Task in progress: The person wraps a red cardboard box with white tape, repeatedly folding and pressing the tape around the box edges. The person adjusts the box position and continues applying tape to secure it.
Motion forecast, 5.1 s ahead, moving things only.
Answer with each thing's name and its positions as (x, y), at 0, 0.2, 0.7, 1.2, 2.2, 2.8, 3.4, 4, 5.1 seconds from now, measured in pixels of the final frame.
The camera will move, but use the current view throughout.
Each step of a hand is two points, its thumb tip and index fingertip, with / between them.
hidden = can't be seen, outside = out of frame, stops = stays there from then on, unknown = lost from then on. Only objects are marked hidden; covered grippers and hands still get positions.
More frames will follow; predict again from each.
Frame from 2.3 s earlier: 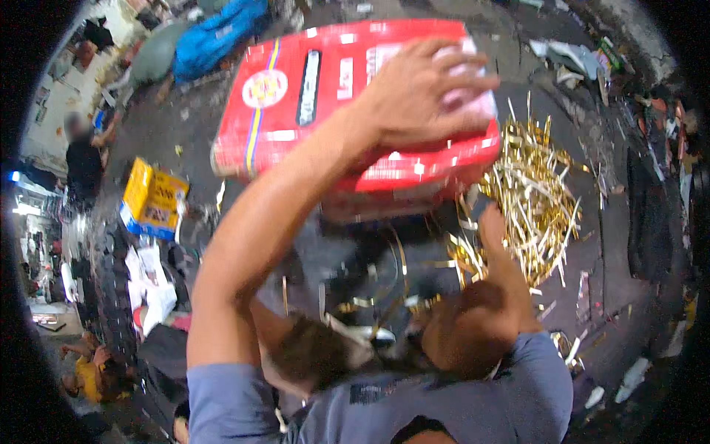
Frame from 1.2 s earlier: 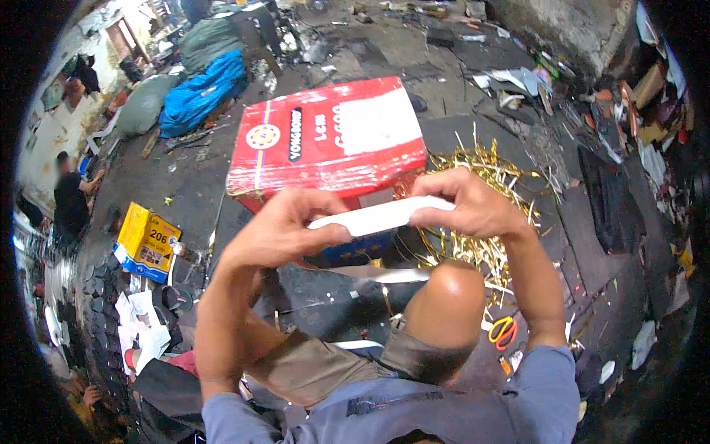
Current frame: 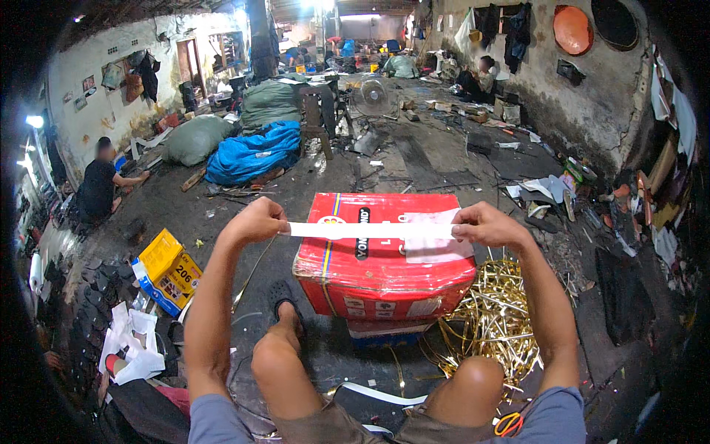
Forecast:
white and gold strip: (372, 231) (378, 237) (374, 231) (372, 232) (367, 232) (387, 233) (386, 235) (384, 248) (444, 276)
left hand: (287, 234)/(282, 228) (369, 223)/(376, 185) (442, 242)/(442, 238) (444, 244)/(442, 237) (444, 239)/(439, 237) (456, 237)/(453, 239) (458, 239)/(454, 239) (455, 239)/(454, 238) (449, 241)/(449, 239)
right hand: (455, 234)/(454, 234) (443, 235)/(442, 230) (455, 244)/(458, 237) (458, 245)/(456, 235) (465, 224)/(465, 239) (467, 231)/(469, 244) (460, 215)/(465, 229) (450, 248)/(448, 258) (433, 321)/(434, 324)

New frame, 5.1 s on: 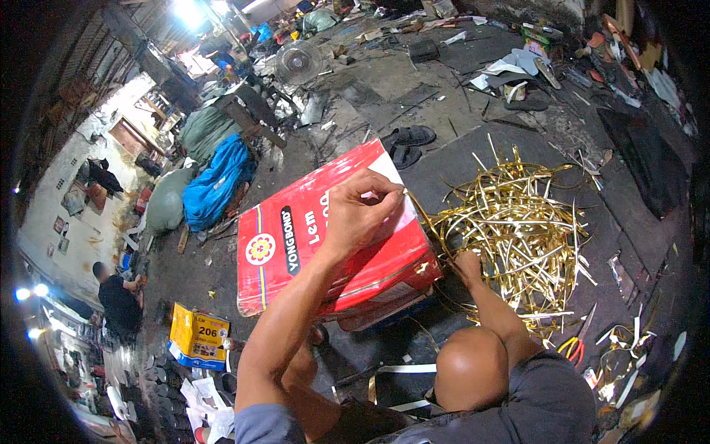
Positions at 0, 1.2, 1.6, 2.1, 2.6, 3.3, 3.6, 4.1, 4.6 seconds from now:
white and gold strip: (427, 225) (482, 255) hidden hidden hidden hidden hidden hidden hidden
white and gold strip: (402, 369) (402, 369) (408, 367) (471, 333) (319, 293) (273, 261) (283, 255) stops
left hand: (397, 195)/(397, 193) (419, 215)/(415, 196) (443, 358)/(442, 343) (462, 336)/(460, 337) (262, 325)/(267, 323) (396, 201)/(387, 190) (392, 206)/(389, 197) (388, 213)/(384, 207) (375, 205)/(375, 206)
right hand: (455, 260)/(458, 262) (486, 268)/(493, 272) (599, 210)/(602, 213) (491, 314)/(481, 293) (433, 217)/(440, 211) (395, 202)/(400, 185) (403, 203)/(404, 192) (402, 213)/(406, 204) (393, 202)/(397, 194)

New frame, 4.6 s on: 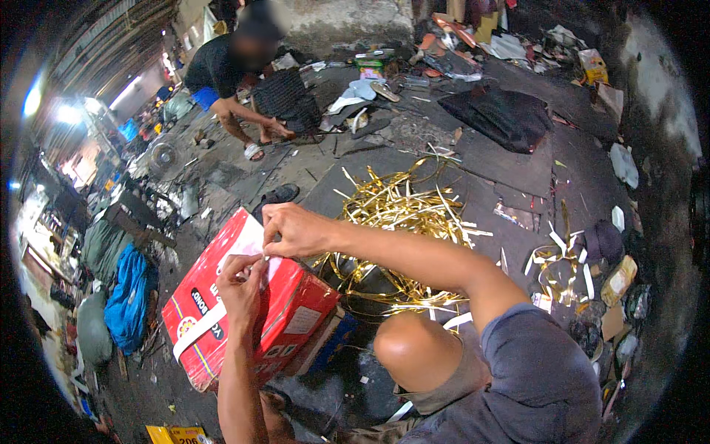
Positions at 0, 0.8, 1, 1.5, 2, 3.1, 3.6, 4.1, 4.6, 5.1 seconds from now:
white and gold strip: (203, 325) (205, 325) (206, 328) (208, 321) (215, 320) (318, 264) (322, 266) (326, 257) (381, 272) hidden
left hand: (258, 262)/(259, 263) (260, 250)/(258, 254) (261, 252)/(261, 257) (269, 245)/(271, 246) (275, 244)/(276, 244) (273, 246)/(274, 245) (270, 253)/(272, 245) (271, 253)/(275, 241) (288, 261)/(279, 230) (395, 358)/(386, 351)
right hand: (269, 253)/(270, 246) (254, 240)/(273, 235) (258, 236)/(273, 241) (258, 203)/(278, 233) (286, 230)/(295, 236) (361, 285)/(365, 285) (372, 283)/(376, 283) (387, 275)/(390, 275) (398, 270)/(400, 265) (445, 190)/(440, 194)

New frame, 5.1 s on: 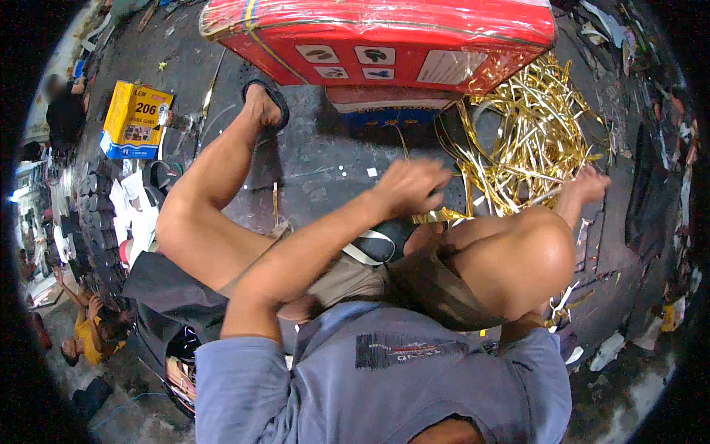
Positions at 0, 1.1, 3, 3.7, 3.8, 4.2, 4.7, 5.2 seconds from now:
white and gold strip: (377, 238) outside outside outside outside outside outside (480, 48)
left hand: (435, 198)/(438, 182) outside outside outside outside outside stops
right hand: (601, 172)/(595, 166) (567, 25)/(562, 35) outside outside/(544, 11) outside outside (492, 24)/(486, 39) (467, 95)/(468, 97)

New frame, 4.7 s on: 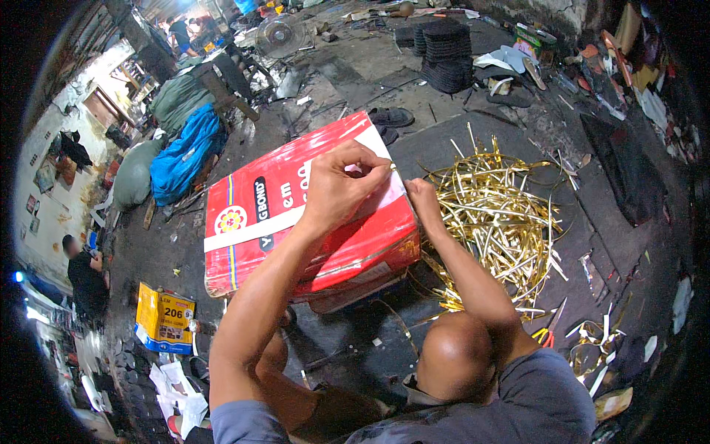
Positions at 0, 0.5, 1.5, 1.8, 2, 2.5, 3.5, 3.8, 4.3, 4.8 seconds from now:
white and gold strip: (272, 225) (405, 206) (450, 243) (458, 239) hidden hidden hidden hidden hidden hidden
white and gold strip: hidden hidden hidden hidden hidden hidden (288, 231) (301, 205) (266, 223) (268, 217)
left hand: (384, 169)/(385, 168) (385, 167)/(385, 167) (390, 186)/(397, 160) (402, 192)/(404, 151) (396, 198)/(395, 156) (434, 303)/(452, 275) (202, 258)/(205, 265) (225, 194)/(217, 170) (374, 184)/(370, 176) (380, 182)/(379, 176)
right hand: (402, 179)/(407, 192) (426, 236)/(428, 236) (467, 247)/(470, 245) (478, 240)/(477, 242) (542, 213)/(533, 214) (450, 358)/(449, 352) (411, 202)/(417, 203) (381, 179)/(382, 165) (384, 181)/(387, 169) (396, 177)/(396, 164)

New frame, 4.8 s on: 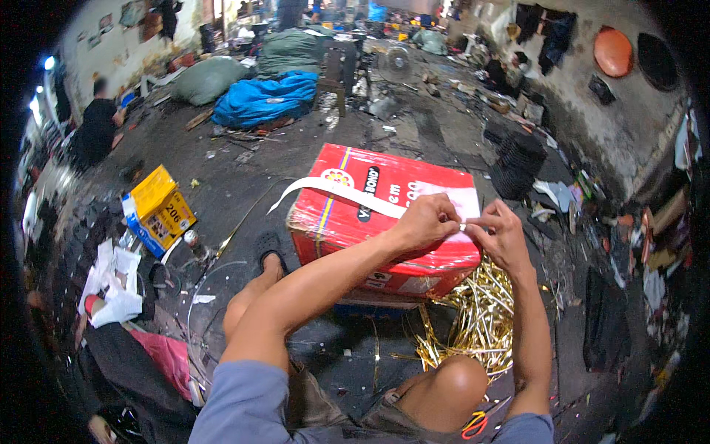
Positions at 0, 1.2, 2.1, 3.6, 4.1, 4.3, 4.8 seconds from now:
white and gold strip: (361, 198) (371, 183) (347, 208) (437, 259) (396, 262) (464, 279) hidden
left hand: (459, 226)/(458, 222) (484, 218)/(478, 216) (465, 219)/(461, 221) (451, 210)/(459, 211) (471, 240)/(483, 213) (513, 325)/(537, 317) outside
right hand: (472, 230)/(474, 221) (500, 216)/(486, 212) (450, 233)/(444, 240) (445, 314)/(444, 316) (441, 312)/(442, 313) (485, 326)/(477, 330) (521, 431)/outside

